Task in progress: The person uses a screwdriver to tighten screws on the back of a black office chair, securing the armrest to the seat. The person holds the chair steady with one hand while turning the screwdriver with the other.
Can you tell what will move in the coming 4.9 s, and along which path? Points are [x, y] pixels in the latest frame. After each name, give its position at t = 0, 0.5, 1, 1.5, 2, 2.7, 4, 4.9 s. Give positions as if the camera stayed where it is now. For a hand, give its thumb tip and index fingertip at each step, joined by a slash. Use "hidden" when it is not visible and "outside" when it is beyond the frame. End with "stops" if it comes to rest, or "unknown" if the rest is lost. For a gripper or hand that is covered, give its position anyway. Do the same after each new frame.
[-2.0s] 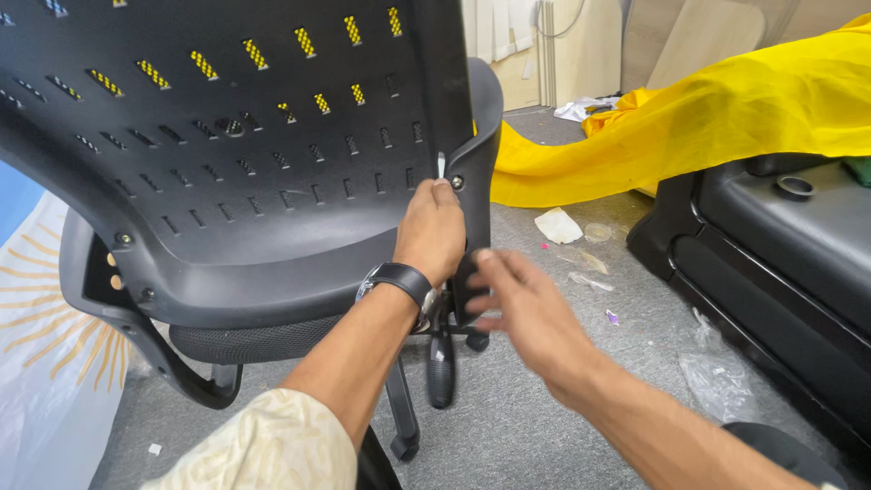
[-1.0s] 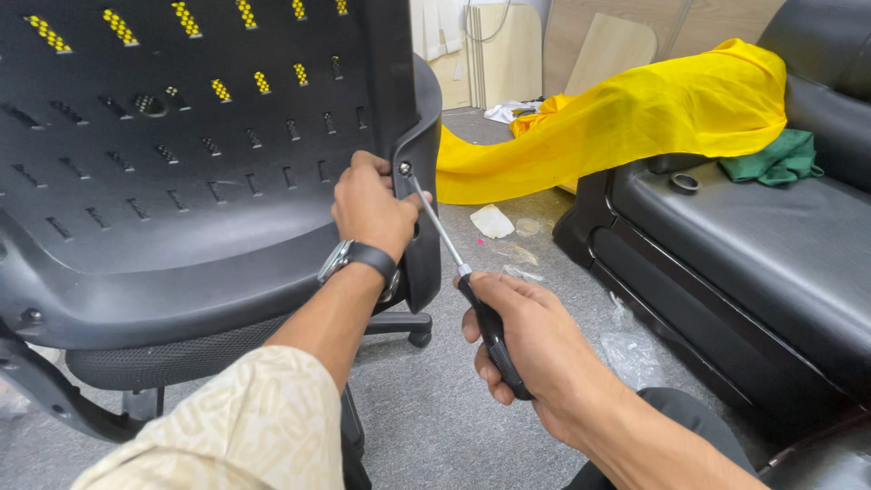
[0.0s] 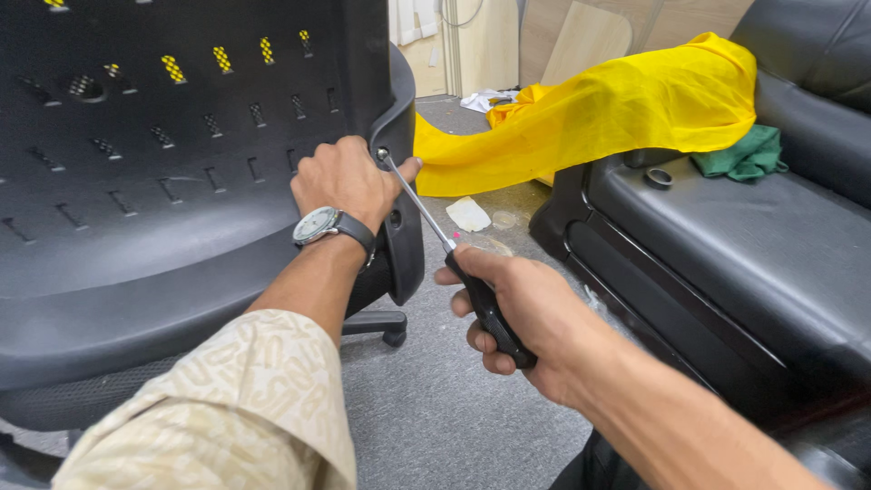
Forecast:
black-handled screwdriver: [453, 255] [462, 231] [461, 223] [479, 221] [475, 219] [464, 211] [441, 223] [543, 283]
black office chair: [170, 245] [171, 246] [214, 236] [234, 228] [229, 235] [243, 211] [186, 186] [329, 212]
left hand: [417, 168]/[362, 166] [410, 165]/[359, 164] [415, 89]/[422, 64] [418, 121]/[373, 63] [406, 122]/[374, 55] [413, 138]/[375, 79] [354, 144]/[332, 75] [429, 195]/[414, 104]
right hand: [461, 245]/[443, 285] [461, 224]/[457, 265] [479, 219]/[448, 243] [488, 209]/[464, 242] [471, 221]/[483, 261] [474, 197]/[453, 226] [447, 213]/[432, 249] [552, 280]/[528, 307]

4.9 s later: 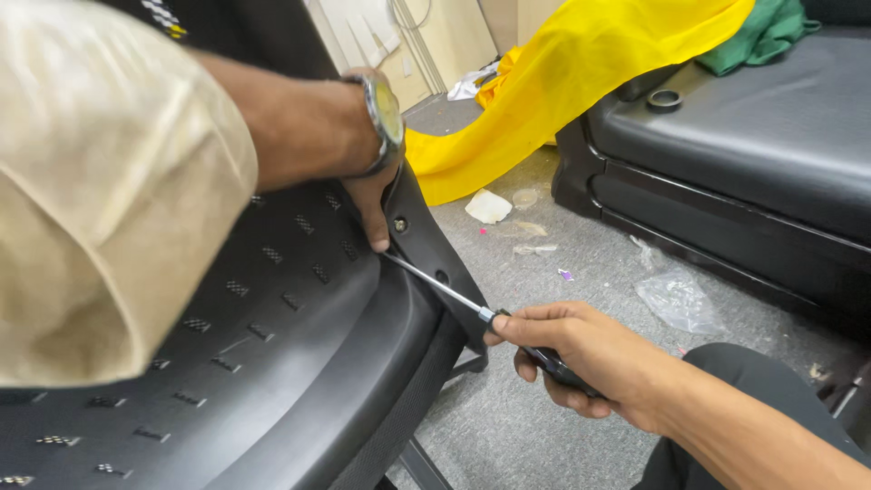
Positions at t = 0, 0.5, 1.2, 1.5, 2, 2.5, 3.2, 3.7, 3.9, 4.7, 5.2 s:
black-handled screwdriver: [493, 318] [512, 321] [465, 275] [471, 289] [433, 299] [430, 295] [431, 277] [418, 257] [412, 256] [354, 250] [377, 276]
black office chair: [272, 320] [269, 282] [233, 304] [219, 315] [224, 343] [224, 342] [222, 339] [220, 338] [214, 342] [192, 342] [194, 344]
left hand: [354, 267]/[305, 184] [397, 249]/[338, 143] [354, 251]/[306, 140] [336, 270]/[304, 173] [330, 277]/[291, 185] [330, 274]/[294, 180] [329, 278]/[288, 187] [327, 278]/[285, 185] [318, 278]/[278, 194] [292, 276]/[252, 194] [291, 276]/[257, 189]
right hand: [495, 317]/[491, 345] [531, 329]/[520, 350] [476, 261]/[454, 304] [476, 279]/[466, 315] [437, 284]/[432, 329] [425, 303]/[429, 321] [429, 277]/[430, 286] [422, 231]/[432, 263] [402, 232]/[410, 254] [356, 271]/[337, 240] [365, 255]/[343, 285]

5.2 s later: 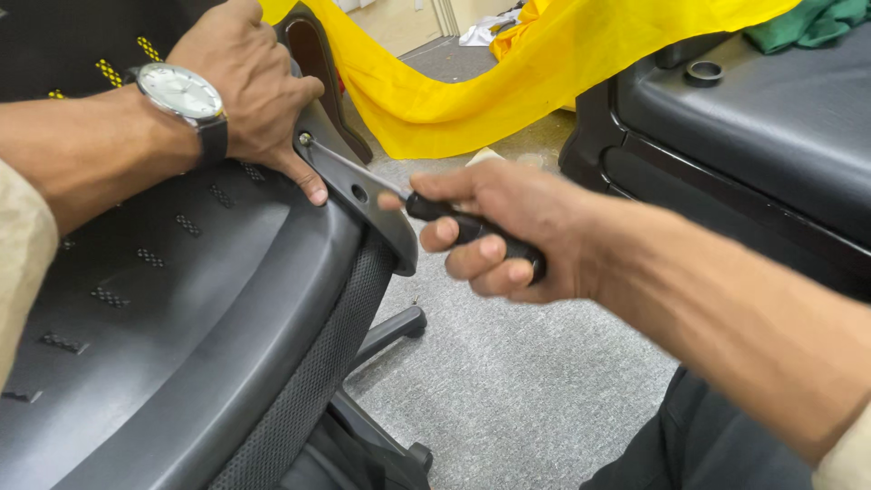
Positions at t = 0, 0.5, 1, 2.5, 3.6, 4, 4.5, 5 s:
black-handled screwdriver: [419, 206] [429, 212] [424, 228] [388, 165] [468, 225] [463, 197] [436, 216] [433, 187]
black office chair: [191, 265] [197, 280] [201, 288] [177, 289] [187, 282] [188, 290] [189, 295] [163, 299]
left hand: [304, 204]/[272, 99] [312, 217]/[272, 113] [312, 225]/[273, 121] [306, 224]/[271, 108] [314, 246]/[332, 75] [317, 246]/[328, 81] [322, 242]/[347, 68] [319, 245]/[338, 65]
right hand: [410, 179]/[379, 212] [431, 191]/[405, 222] [426, 206]/[398, 229] [448, 193]/[412, 154] [464, 237]/[464, 223] [461, 211]/[475, 201] [447, 225]/[456, 235] [443, 195]/[463, 201]

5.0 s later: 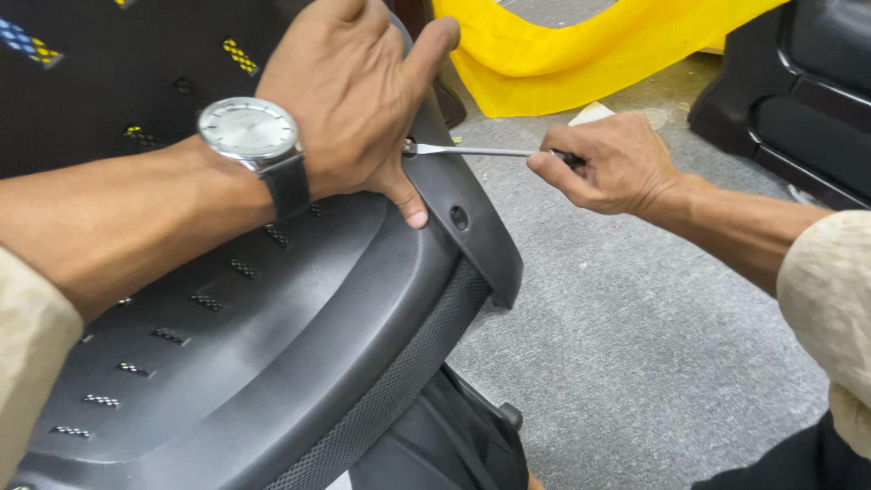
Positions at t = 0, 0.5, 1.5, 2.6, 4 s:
black-handled screwdriver: [524, 154] [565, 172] [580, 242] [508, 251] [484, 250]
black office chair: [252, 279] [237, 298] [224, 299] [225, 278] [207, 316]
left hand: [399, 224]/[424, 14] [404, 225]/[425, 28] [396, 281]/[433, 88] [401, 202]/[382, 190] [332, 179]/[321, 221]
right hand: [535, 165]/[558, 170] [583, 188]/[587, 204] [598, 265]/[584, 241] [521, 265]/[520, 277] [493, 257]/[477, 269]

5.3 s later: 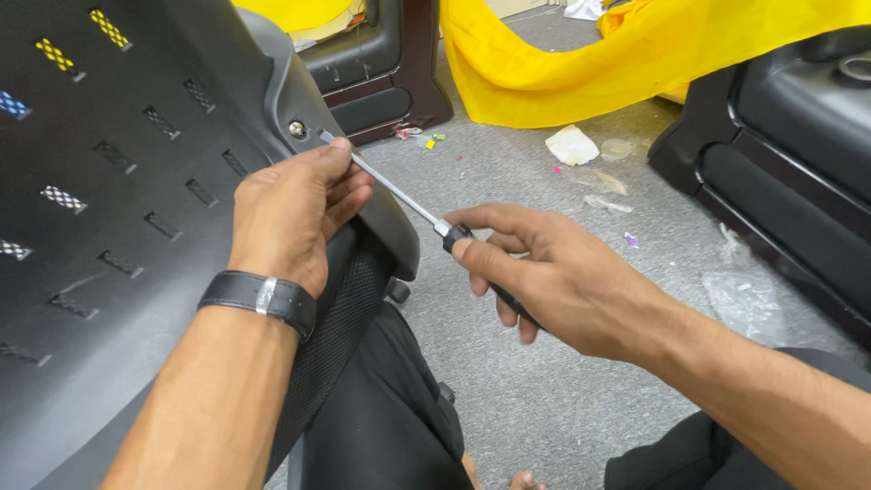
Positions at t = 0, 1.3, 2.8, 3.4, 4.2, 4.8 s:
black-handled screwdriver: [448, 231] [441, 194] [423, 179] [411, 177] [365, 124] [371, 109]
black office chair: [170, 259] [170, 259] [134, 269] [184, 246] [175, 251] [165, 242]
left hand: [334, 143]/[346, 153] [314, 131]/[327, 139] [224, 8]/outside [283, 50]/[247, 61] [243, 43]/[230, 57] [242, 38]/[233, 51]
right hand: [457, 251]/[448, 233] [441, 218]/[443, 184] [441, 167]/[435, 213] [428, 173]/[426, 215] [390, 120]/[464, 163] [410, 137]/[471, 127]

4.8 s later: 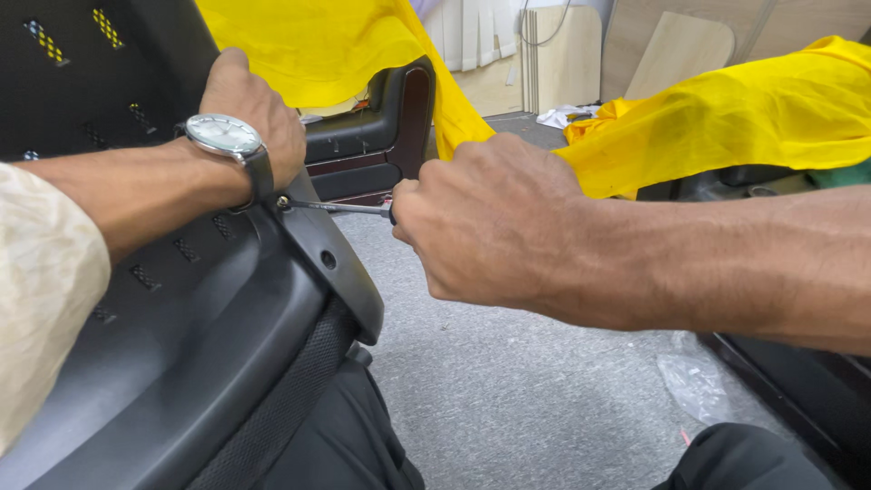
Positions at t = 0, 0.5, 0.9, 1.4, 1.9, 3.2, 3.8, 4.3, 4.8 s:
black-handled screwdriver: [388, 211] [408, 253] [395, 273] [382, 294] [387, 284] [363, 238] [351, 232] [360, 223] [368, 187]
black office chair: [170, 293] [166, 299] [160, 310] [158, 315] [152, 320] [150, 309] [135, 317] [133, 323] [132, 335]
left hand: [279, 134]/[267, 141] [248, 191]/[202, 151] [261, 258]/[184, 174] [255, 271]/[192, 174] [257, 271]/[184, 176] [251, 265]/[185, 171] [238, 272]/[163, 179] [231, 270]/[157, 176] [234, 282]/[156, 183]
right hand: [415, 234]/[459, 230] [408, 259]/[425, 270] [395, 276]/[408, 312] [403, 281]/[390, 323] [405, 268]/[393, 308] [363, 231]/[377, 275] [339, 221]/[364, 264] [374, 253]/[385, 231] [390, 215]/[425, 194]

